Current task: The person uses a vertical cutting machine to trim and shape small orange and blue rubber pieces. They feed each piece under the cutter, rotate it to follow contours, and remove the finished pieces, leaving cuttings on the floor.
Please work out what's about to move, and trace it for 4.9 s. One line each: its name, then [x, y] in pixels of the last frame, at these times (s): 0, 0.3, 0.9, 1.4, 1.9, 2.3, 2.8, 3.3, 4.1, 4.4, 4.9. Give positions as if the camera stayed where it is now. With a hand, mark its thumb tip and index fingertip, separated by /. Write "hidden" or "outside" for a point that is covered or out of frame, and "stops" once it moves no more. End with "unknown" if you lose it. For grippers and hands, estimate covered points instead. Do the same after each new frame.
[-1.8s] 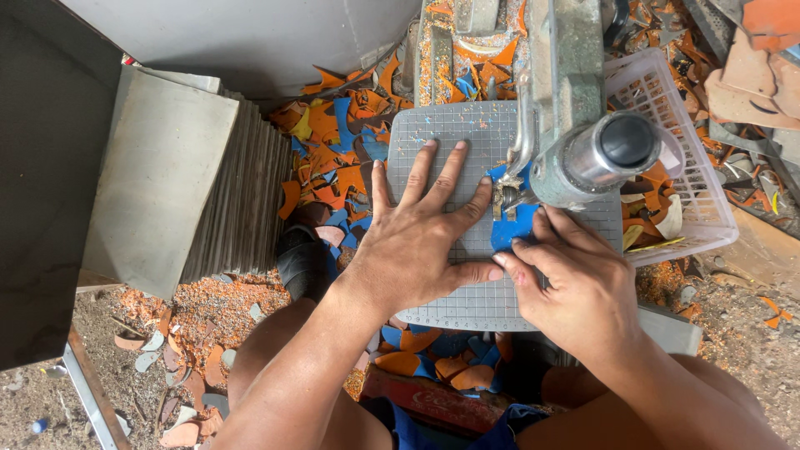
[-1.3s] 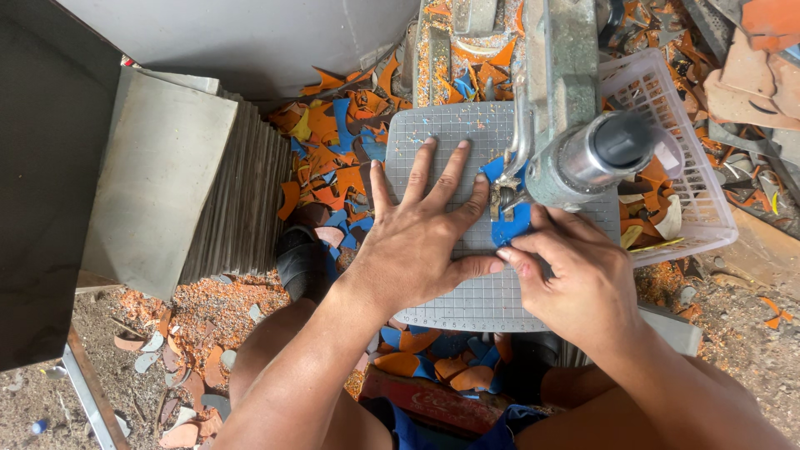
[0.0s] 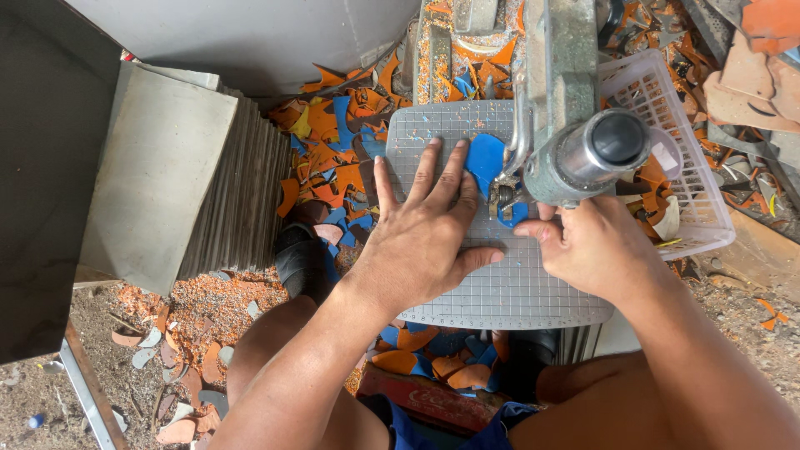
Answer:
curved blue rubber piece: [492, 177] [492, 171] [485, 147] [495, 130] [586, 298] hidden hidden hidden hidden hidden hidden
small blue rubber offcut: hidden hidden hidden [483, 193] [367, 171] [299, 132] hidden hidden hidden hidden hidden
curved orange rubber piece: hidden hidden hidden hidden hidden hidden hidden hidden [374, 304] [408, 333] [492, 272]
left hand: [500, 262]/[469, 182] [498, 261]/[466, 182] [503, 255]/[465, 164] [473, 200]/[478, 179] [350, 179]/[337, 170] [280, 141]/[270, 136] [517, 418]/[511, 387] [334, 288]/[307, 287] [368, 314]/[361, 323] [410, 372]/[406, 347] [482, 321]/[448, 313]
right hand: [539, 220]/[542, 206] [534, 216]/[533, 201] [556, 186]/[551, 184] [589, 177]/[584, 150] [601, 319]/[605, 288] [543, 309]/[556, 280] [544, 424]/[537, 390] [665, 256]/[668, 245] [660, 329]/[658, 286] [641, 340]/[640, 291] [536, 343]/[535, 312]

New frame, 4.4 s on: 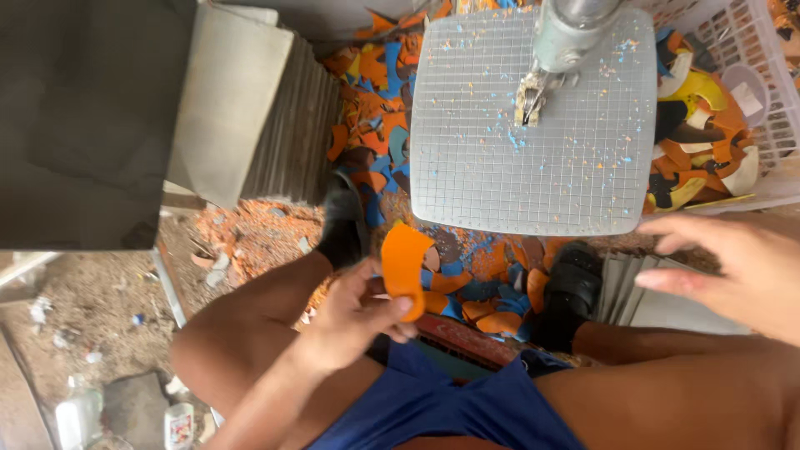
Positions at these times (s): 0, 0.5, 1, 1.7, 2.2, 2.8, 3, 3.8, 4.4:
curved orange rubber piece: [404, 266] [477, 196] [488, 193] [490, 189] [490, 188] [494, 188] [493, 189] [495, 187] [493, 182]
left hand: [403, 300]/[403, 281] [468, 245]/[437, 240] [471, 216]/[463, 178] [473, 213]/[468, 171] [475, 211]/[468, 173] [475, 208]/[470, 171] [474, 208]/[469, 171] [465, 203]/[467, 172] [471, 200]/[465, 165]
right hand: [639, 280]/[643, 234] [518, 263]/[518, 234] [521, 244]/[517, 222] [514, 239]/[514, 213] [528, 239]/[518, 210] [533, 237]/[524, 213] [532, 237]/[521, 215] [541, 234]/[524, 207] [543, 231]/[522, 205]

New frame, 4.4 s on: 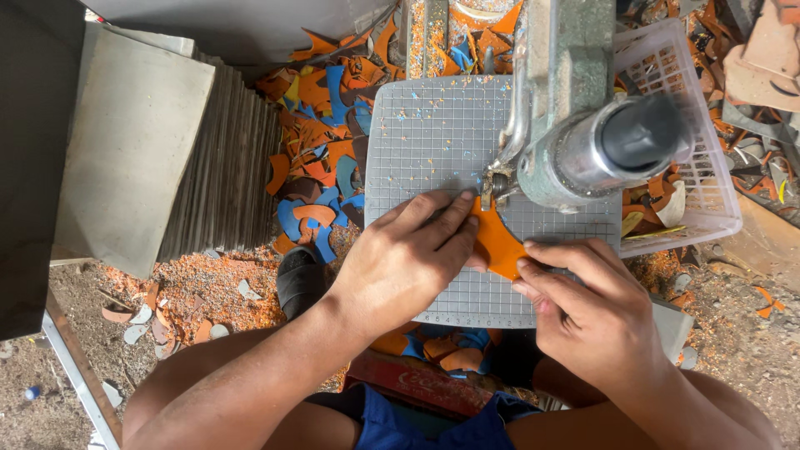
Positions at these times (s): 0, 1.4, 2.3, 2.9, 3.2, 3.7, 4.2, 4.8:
curved orange rubber piece: [496, 240] [482, 220] [481, 214] [480, 205] [481, 203] [478, 193] [479, 183] [481, 173]
left hand: [473, 262]/[467, 222] [524, 282]/[461, 234] [516, 264]/[458, 233] [512, 257]/[458, 230] [507, 260]/[459, 218] [497, 255]/[456, 206] [490, 247]/[453, 210] [479, 238]/[453, 189]
right hand: [547, 292]/[527, 266] [546, 266]/[529, 252] [533, 232]/[517, 189] [530, 226]/[521, 198] [529, 225]/[519, 198] [524, 222]/[528, 209] [524, 219]/[533, 213] [526, 216]/[532, 193]

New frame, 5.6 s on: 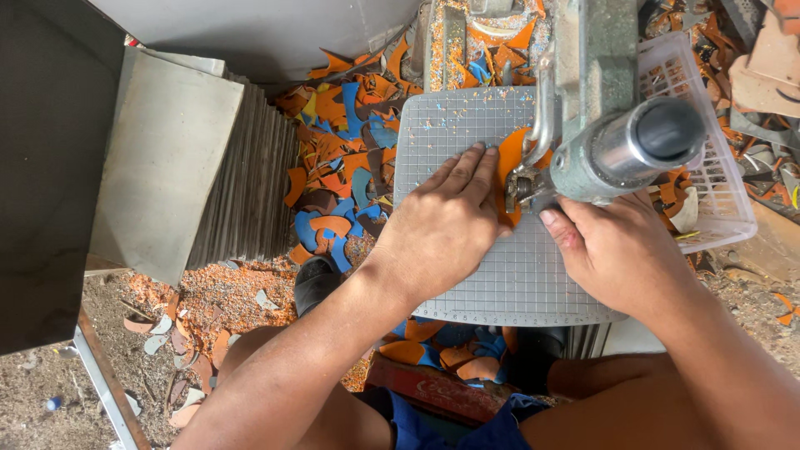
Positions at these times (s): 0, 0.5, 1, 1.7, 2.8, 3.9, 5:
curved orange rubber piece: [510, 166] [513, 162] [515, 159] [518, 127] hidden hidden hidden
left hand: [502, 235]/[484, 188] [500, 230]/[481, 195] [498, 223]/[491, 179] [468, 183]/[512, 155] [342, 307]/[324, 258] [372, 298]/[356, 249] [516, 320]/[484, 247]
right hand: [551, 219]/[556, 210] [548, 220]/[557, 206] [551, 223]/[560, 205] [549, 216]/[568, 190] [490, 333]/[493, 315] [446, 351]/[453, 341] [524, 308]/[536, 273]

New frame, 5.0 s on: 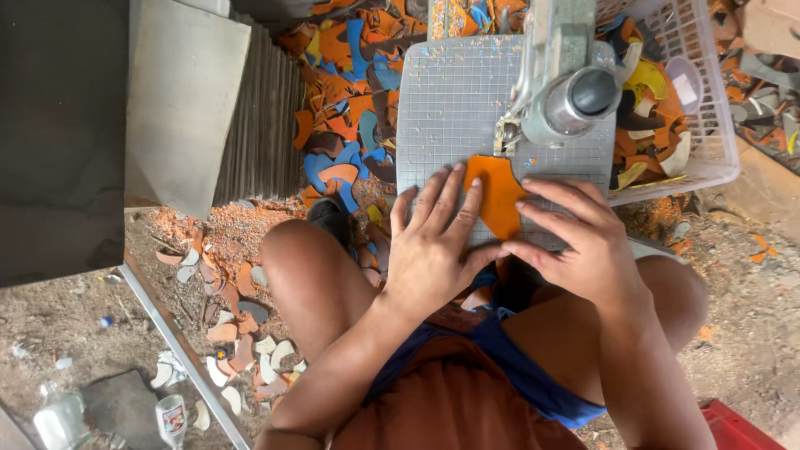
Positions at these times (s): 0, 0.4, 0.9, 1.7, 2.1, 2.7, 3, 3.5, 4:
wide orange rubber piece: [496, 194] [498, 187] [506, 174] [508, 172] [507, 175] [509, 181] [508, 179] [509, 180] [514, 175]
left hand: [503, 246]/[475, 179] [502, 231]/[474, 181] [512, 209]/[491, 177] [510, 203]/[488, 180] [503, 202]/[486, 176] [500, 202]/[485, 168] [498, 202]/[487, 163] [497, 201]/[488, 158] [503, 195]/[486, 165]
right hand: [511, 236]/[523, 202] [520, 223]/[526, 195] [526, 208]/[531, 177] [522, 204]/[528, 177] [528, 206]/[531, 169] [536, 196]/[540, 136] [531, 192]/[535, 135] [524, 191]/[537, 126] [531, 181]/[531, 124]

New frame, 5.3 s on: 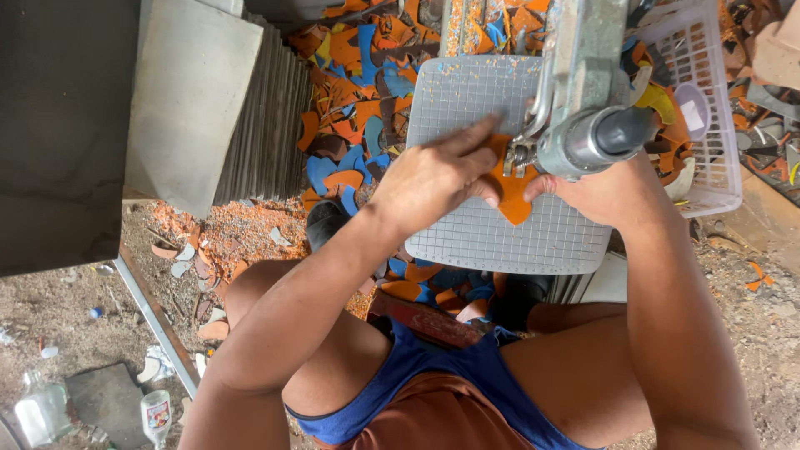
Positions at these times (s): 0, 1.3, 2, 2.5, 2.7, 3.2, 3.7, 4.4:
wide orange rubber piece: [511, 183] [502, 165] [504, 161] [506, 155] [505, 152] [507, 146] [510, 139] [512, 138]
left hand: [492, 202]/[480, 168] [522, 219]/[484, 185] [520, 213]/[484, 181] [517, 209]/[485, 169] [515, 208]/[484, 169] [509, 203]/[484, 164] [509, 197]/[489, 156] [507, 197]/[491, 152]
right hand: [527, 188]/[539, 136] [536, 182]/[545, 155] [549, 178]/[544, 158] [565, 179]/[554, 151] [556, 172]/[553, 144] [559, 177]/[555, 144] [565, 184]/[566, 145] [558, 173]/[562, 136]

